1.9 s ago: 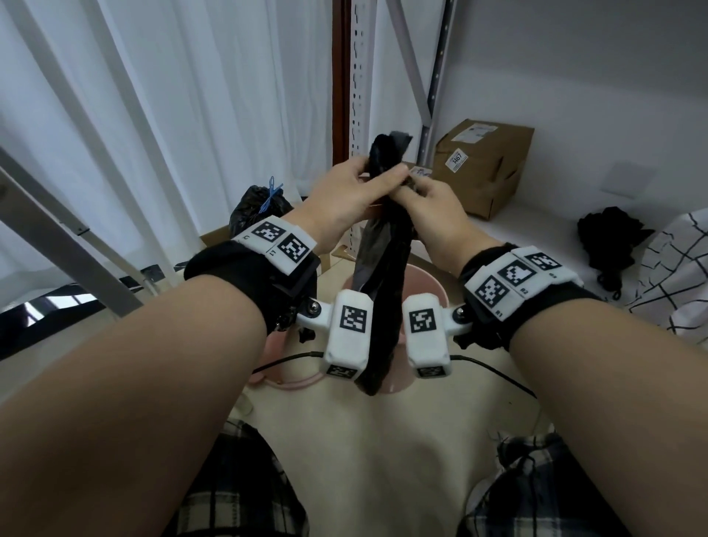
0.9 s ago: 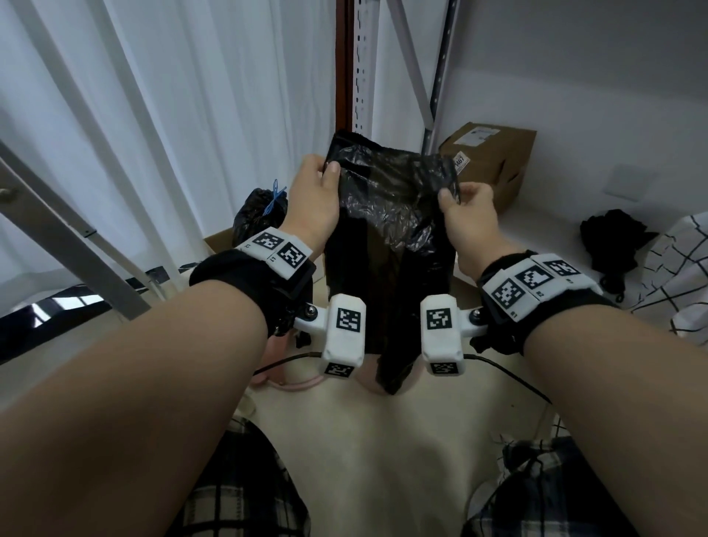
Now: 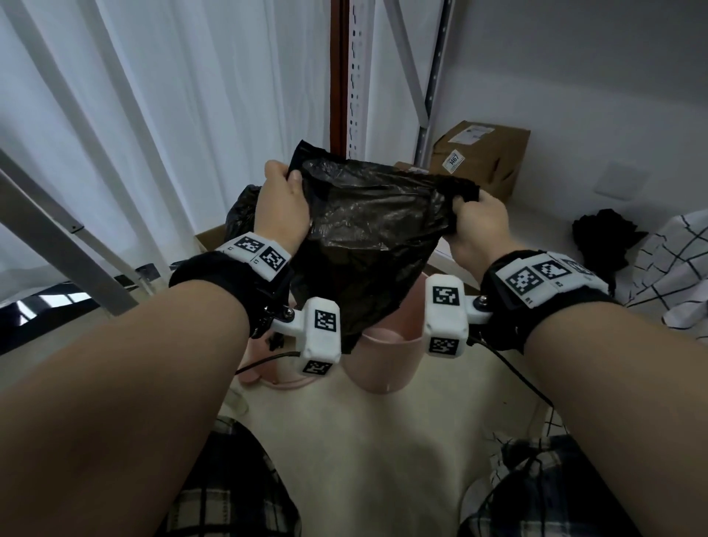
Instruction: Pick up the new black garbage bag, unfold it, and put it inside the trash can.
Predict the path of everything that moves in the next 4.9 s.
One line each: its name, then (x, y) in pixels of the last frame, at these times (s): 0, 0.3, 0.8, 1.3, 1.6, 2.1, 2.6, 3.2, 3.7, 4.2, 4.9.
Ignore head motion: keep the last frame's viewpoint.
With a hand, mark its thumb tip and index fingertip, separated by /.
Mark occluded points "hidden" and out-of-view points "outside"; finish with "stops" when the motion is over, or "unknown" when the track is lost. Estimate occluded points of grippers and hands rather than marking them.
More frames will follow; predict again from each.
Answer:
new black garbage bag: (371, 238) (361, 249) (364, 265) (383, 269) (379, 274) (382, 275) (380, 289) (372, 283) (380, 298) (375, 310) (382, 321)
left hand: (291, 167)/(291, 175) (295, 176)/(292, 185) (364, 201)/(325, 148) (383, 205)/(387, 200) (355, 213)/(354, 210) (349, 224)/(345, 217) (390, 219)/(382, 220) (371, 192)/(356, 181) (399, 242)/(392, 153) (372, 225)/(367, 224) (396, 268)/(400, 252)
right hand: (452, 198)/(439, 188) (397, 208)/(401, 197) (440, 201)/(424, 185) (411, 216)/(417, 192) (468, 207)/(465, 209) (450, 204)/(441, 199) (411, 197)/(404, 209) (427, 223)/(422, 221) (431, 205)/(414, 205) (414, 255)/(414, 247) (395, 224)/(400, 231)

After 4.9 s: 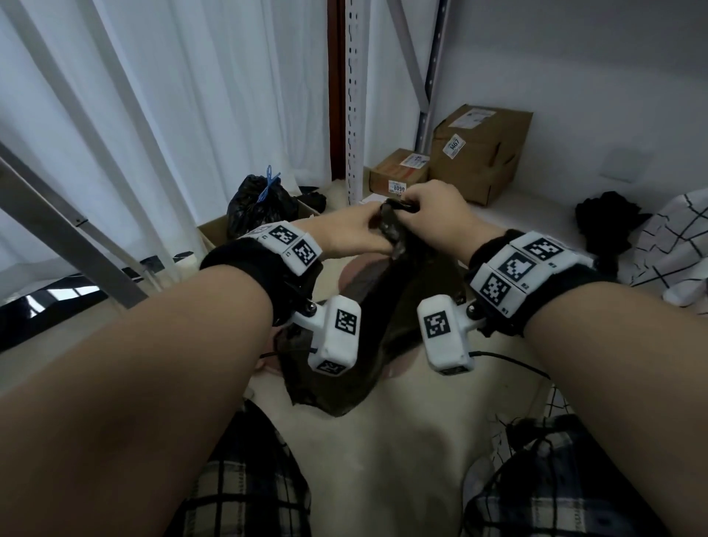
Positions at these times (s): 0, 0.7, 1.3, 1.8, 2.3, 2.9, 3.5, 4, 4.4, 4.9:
new black garbage bag: (382, 304) (386, 318) (376, 297) (369, 285) (376, 280) (387, 294) (401, 298) (382, 288) (397, 291) (395, 284)
left hand: (394, 251)/(398, 236) (383, 236)/(379, 236) (382, 198)/(378, 196) (279, 167)/(289, 186) (311, 158)/(315, 162) (372, 206)/(388, 204) (387, 209)/(380, 197) (323, 224)/(329, 219) (351, 237)/(333, 225) (348, 206)/(343, 193)
right hand: (393, 208)/(398, 215) (380, 235)/(382, 217) (385, 187)/(390, 198) (429, 222)/(438, 237) (408, 236)/(424, 240) (391, 174)/(378, 191) (389, 236)/(390, 228) (433, 247)/(445, 254) (454, 232)/(440, 235) (424, 222)/(439, 218)

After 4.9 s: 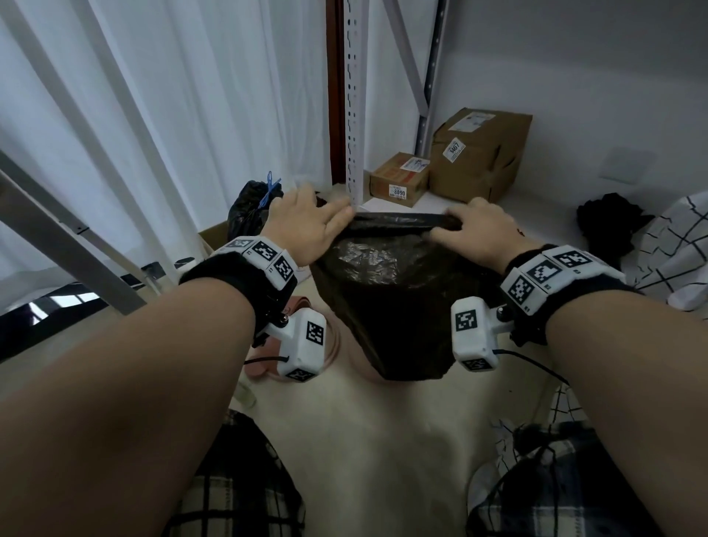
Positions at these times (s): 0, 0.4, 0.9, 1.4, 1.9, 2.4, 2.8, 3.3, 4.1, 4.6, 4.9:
new black garbage bag: (396, 290) (385, 288) (389, 293) (402, 276) (397, 282) (400, 268) (390, 268) (369, 266) (376, 241) (371, 247) (376, 247)
left hand: (348, 213)/(344, 200) (328, 223)/(310, 226) (355, 218)/(343, 213) (358, 243)/(358, 231) (350, 239)/(353, 227) (348, 227)/(345, 211) (362, 260)/(362, 205) (317, 236)/(310, 224) (336, 233)/(342, 222) (317, 284)/(316, 224) (368, 270)/(355, 235)
right hand: (425, 228)/(440, 224) (465, 260)/(469, 250) (419, 263)/(433, 260) (390, 236)/(390, 217) (436, 239)/(431, 236) (403, 227)/(407, 201) (400, 230)/(400, 226) (456, 233)/(454, 229) (416, 235)/(421, 226) (418, 247)/(429, 250) (407, 247)/(385, 230)

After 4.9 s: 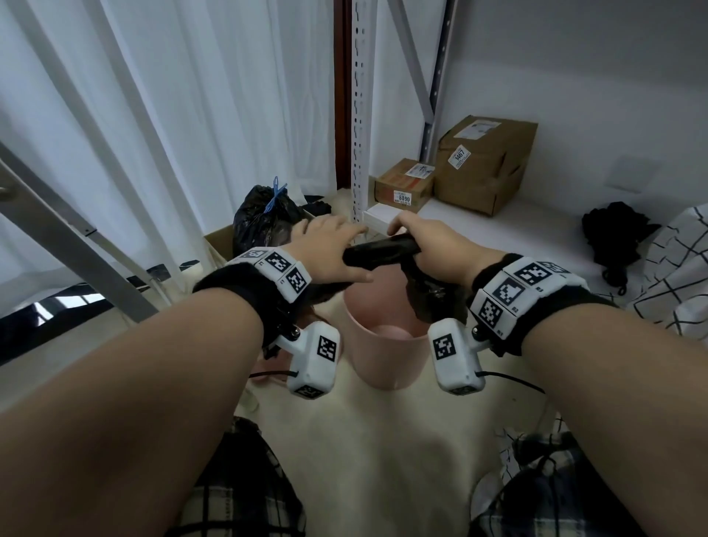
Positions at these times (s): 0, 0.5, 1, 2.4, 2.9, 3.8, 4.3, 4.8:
new black garbage bag: (382, 254) (391, 244) (388, 249) (396, 233) (370, 241) (385, 236) (385, 275) (379, 301)
left hand: (373, 276)/(361, 241) (396, 269)/(387, 244) (346, 252)/(337, 246) (387, 267)/(365, 191) (354, 234)/(346, 239) (362, 207)/(367, 210) (376, 269)/(363, 256) (343, 313)/(332, 313)
right hand: (413, 254)/(391, 237) (400, 246)/(405, 235) (433, 252)/(442, 254) (432, 234)/(443, 234) (421, 246)/(429, 239) (446, 176)/(465, 196) (419, 230)/(431, 237) (416, 281)/(417, 265)

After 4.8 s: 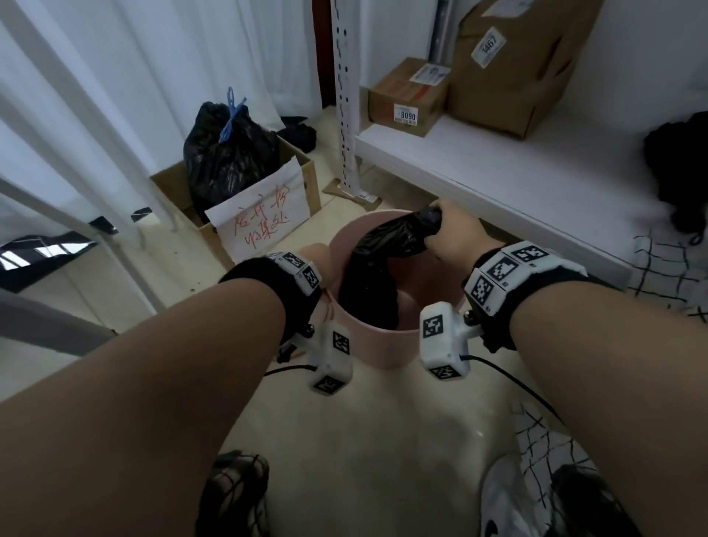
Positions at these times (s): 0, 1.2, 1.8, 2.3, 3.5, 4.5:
new black garbage bag: (374, 266) (371, 242) (376, 200) (381, 212) (394, 268) (382, 281)
left hand: (328, 280)/(315, 278) (384, 174)/(384, 178) (323, 127)/(335, 128) (352, 140)/(343, 158) (334, 222)/(337, 225) (343, 192)/(323, 213)
right hand: (425, 238)/(427, 215) (386, 185)/(386, 167) (429, 183)/(463, 173) (443, 173)/(407, 163) (436, 200)/(453, 209) (447, 258)/(448, 233)

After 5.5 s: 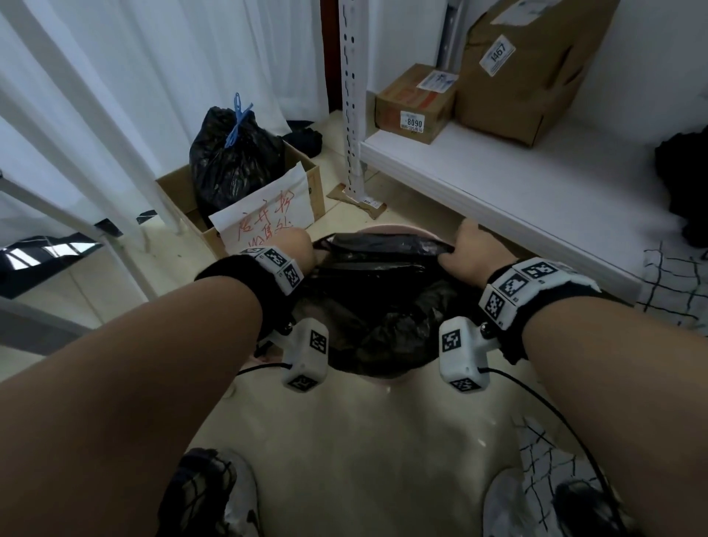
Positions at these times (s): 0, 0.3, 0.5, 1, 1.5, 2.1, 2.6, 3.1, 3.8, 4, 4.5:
new black garbage bag: (378, 301) (378, 293) (377, 294) (385, 290) (385, 292) (382, 277) (394, 268) (409, 253) (397, 252) (390, 254) (389, 266)
left hand: (316, 250)/(299, 256) (318, 234)/(304, 236) (339, 232)/(321, 249) (347, 234)/(331, 231) (366, 238)/(347, 238) (347, 258)/(320, 252) (359, 291)/(352, 260) (372, 289)/(369, 264) (347, 298)/(352, 278) (348, 294)/(343, 297) (361, 303)/(355, 306)
right hand: (441, 258)/(460, 237) (431, 233)/(433, 220) (414, 250)/(420, 231) (435, 247)/(437, 229) (424, 247)/(416, 233) (422, 247)/(437, 221) (392, 335)/(399, 318) (390, 292)/(409, 284) (461, 274)/(459, 262) (457, 287)/(452, 280) (467, 260)/(470, 255)

